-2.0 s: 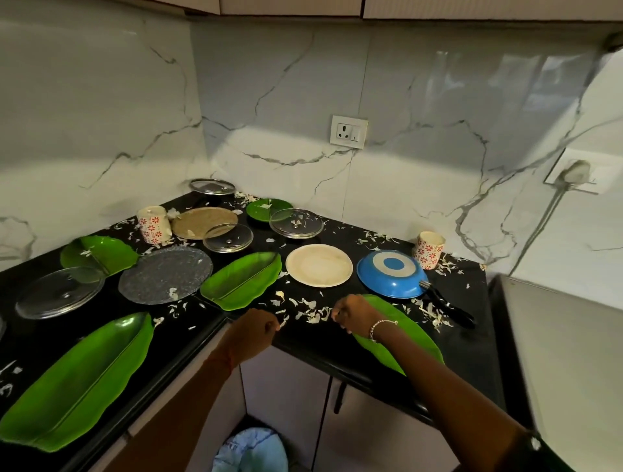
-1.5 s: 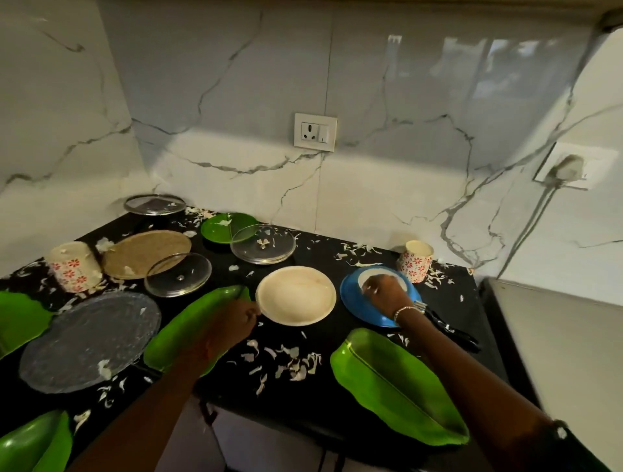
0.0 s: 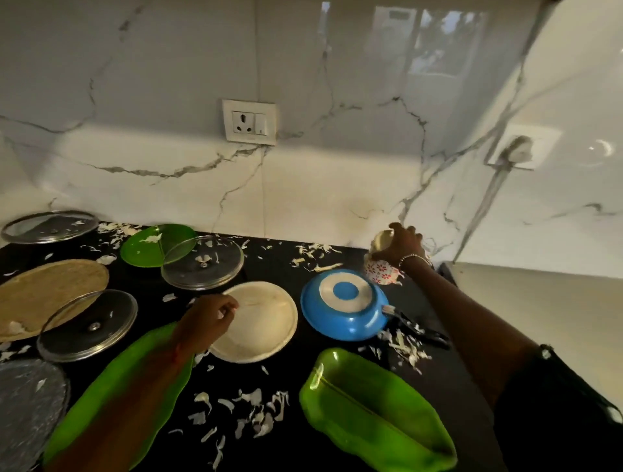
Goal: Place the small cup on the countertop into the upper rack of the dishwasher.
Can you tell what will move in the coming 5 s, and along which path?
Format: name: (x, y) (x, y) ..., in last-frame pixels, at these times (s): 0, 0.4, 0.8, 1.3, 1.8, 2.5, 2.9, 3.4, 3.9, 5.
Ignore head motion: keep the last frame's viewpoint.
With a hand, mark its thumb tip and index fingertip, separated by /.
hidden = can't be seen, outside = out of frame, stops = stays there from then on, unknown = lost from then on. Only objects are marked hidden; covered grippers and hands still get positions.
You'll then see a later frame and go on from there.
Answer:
cream cup with red floral pattern: (383, 260) (461, 366) outside outside outside outside hidden hidden hidden hidden
left hand: (230, 310)/(236, 308) (346, 354)/(353, 354) outside outside outside outside outside outside outside/(47, 445) outside
right hand: (370, 258)/(391, 227) (447, 366)/(479, 310) outside outside outside outside outside outside (135, 412)/(154, 405) outside

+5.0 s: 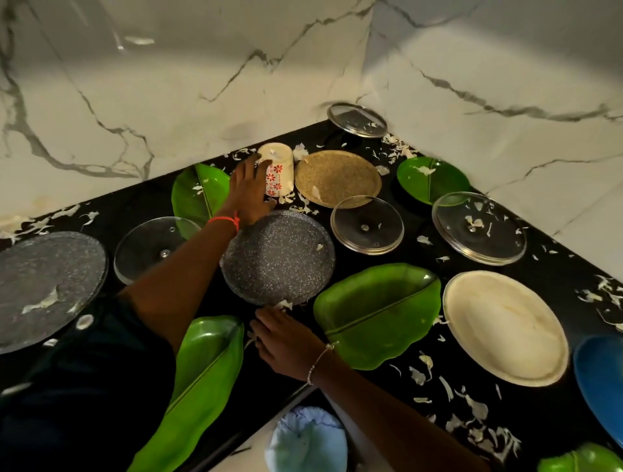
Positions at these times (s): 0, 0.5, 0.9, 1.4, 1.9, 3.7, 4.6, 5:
cream cup with red floral pattern: (276, 170) (279, 169) (278, 172) (278, 171) (284, 222) outside outside outside
left hand: (277, 203)/(265, 159) (287, 176)/(273, 133) (287, 179)/(264, 144) (291, 184)/(261, 147) (300, 237)/(269, 178) outside outside outside
right hand: (257, 341)/(255, 326) (252, 345)/(247, 315) (252, 346)/(247, 312) (250, 347)/(247, 316) (250, 352)/(251, 328) outside outside outside

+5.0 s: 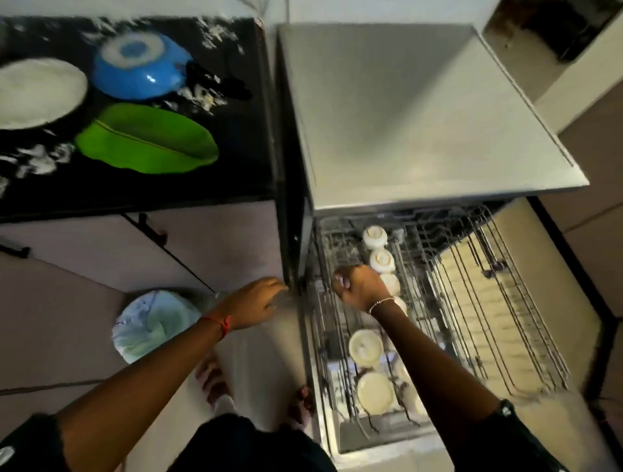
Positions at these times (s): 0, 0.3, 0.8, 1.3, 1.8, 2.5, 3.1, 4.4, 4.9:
blue frying pan with black handle: (142, 64) (142, 64) (142, 64) (152, 72) (157, 79) (165, 62) (253, 207) (468, 289) (441, 281)
left hand: (278, 302)/(287, 282) (166, 221)/(182, 213) (6, 151)/(10, 130) (60, 148)/(57, 136) (63, 147)/(56, 134) (63, 182)/(41, 161) (149, 322)/(155, 284) (390, 350)/(380, 325) (370, 343)/(362, 320)
right hand: (333, 276)/(336, 279) (216, 207)/(236, 214) (92, 93)/(106, 91) (171, 69)/(169, 53) (184, 63)/(183, 56) (198, 72)/(210, 60) (307, 255)/(314, 246) (509, 324)/(510, 322) (475, 309)/(475, 311)

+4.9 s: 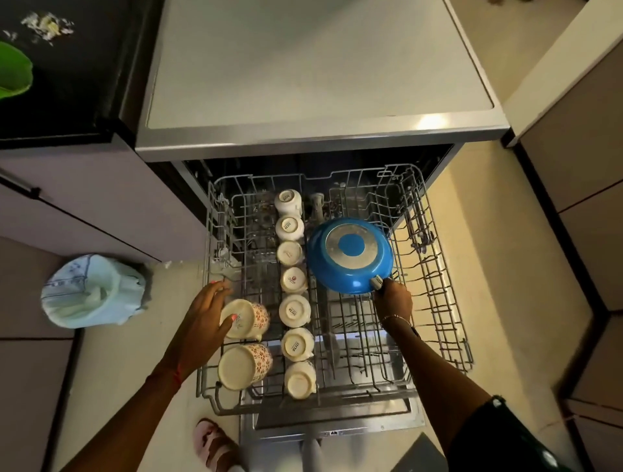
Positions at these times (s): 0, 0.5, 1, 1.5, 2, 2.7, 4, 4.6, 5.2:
upper wire dishwasher rack: (329, 287) (329, 287) (329, 287) (327, 279) (328, 278) (320, 221) (322, 183) (302, 175) (302, 175)
left hand: (230, 317)/(227, 290) (234, 321)/(231, 298) (270, 354)/(276, 347) (273, 454)/(295, 430) (293, 414)/(297, 403) (278, 307)/(273, 302) (284, 195)/(288, 192) (252, 214)/(253, 219) outside
right hand: (379, 287)/(381, 290) (379, 292)/(378, 291) (367, 340)/(365, 345) (348, 439)/(340, 419) (356, 433)/(346, 420) (335, 309)/(342, 297) (333, 184)/(329, 190) (290, 201)/(295, 220) outside

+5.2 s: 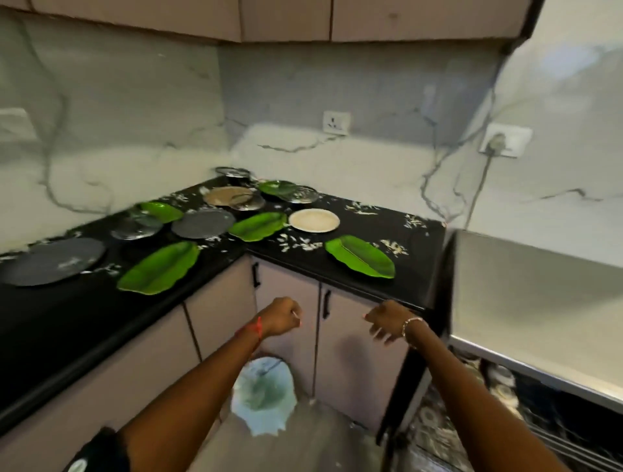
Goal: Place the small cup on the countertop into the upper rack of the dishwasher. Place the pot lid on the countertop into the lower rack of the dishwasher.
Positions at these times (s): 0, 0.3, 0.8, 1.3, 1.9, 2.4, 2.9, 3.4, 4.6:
large glass pot lid with black knob: (299, 195) (299, 195) (299, 195) (299, 195) (299, 195) (295, 194) (293, 177) (306, 190) outside
left hand: (297, 324)/(298, 324) (206, 279)/(211, 280) (186, 241)/(195, 243) (192, 222)/(200, 223) (223, 199)/(227, 201) (256, 187)/(260, 188) (258, 181)/(263, 181) (280, 197)/(277, 187) outside
right hand: (362, 317)/(368, 328) (288, 275)/(293, 282) (256, 233)/(261, 237) (255, 206)/(258, 208) (281, 191)/(284, 195) (308, 192)/(306, 194) (302, 169)/(304, 170) (315, 182)/(317, 183) outside

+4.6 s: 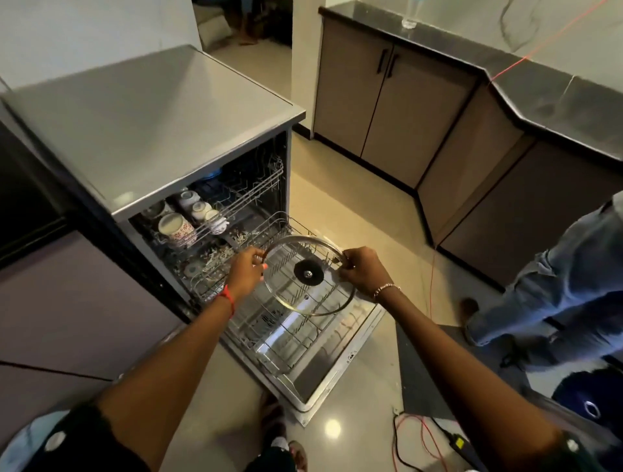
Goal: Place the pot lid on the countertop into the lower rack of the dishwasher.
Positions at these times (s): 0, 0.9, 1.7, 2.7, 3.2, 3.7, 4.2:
large glass pot lid with black knob: (308, 275) (323, 263) (323, 272) (316, 280) (315, 285) (308, 280) (308, 280)
left hand: (263, 265)/(265, 256) (304, 251)/(306, 248) (306, 259)/(309, 255) (300, 270)/(303, 266) (299, 275)/(303, 271) (286, 282)/(285, 269) (171, 333)/(177, 325)
right hand: (341, 269)/(345, 272) (339, 270)/(338, 269) (334, 280)/(337, 280) (330, 296)/(330, 295) (326, 301)/(330, 301) (305, 277)/(310, 272) (202, 316)/(210, 308)

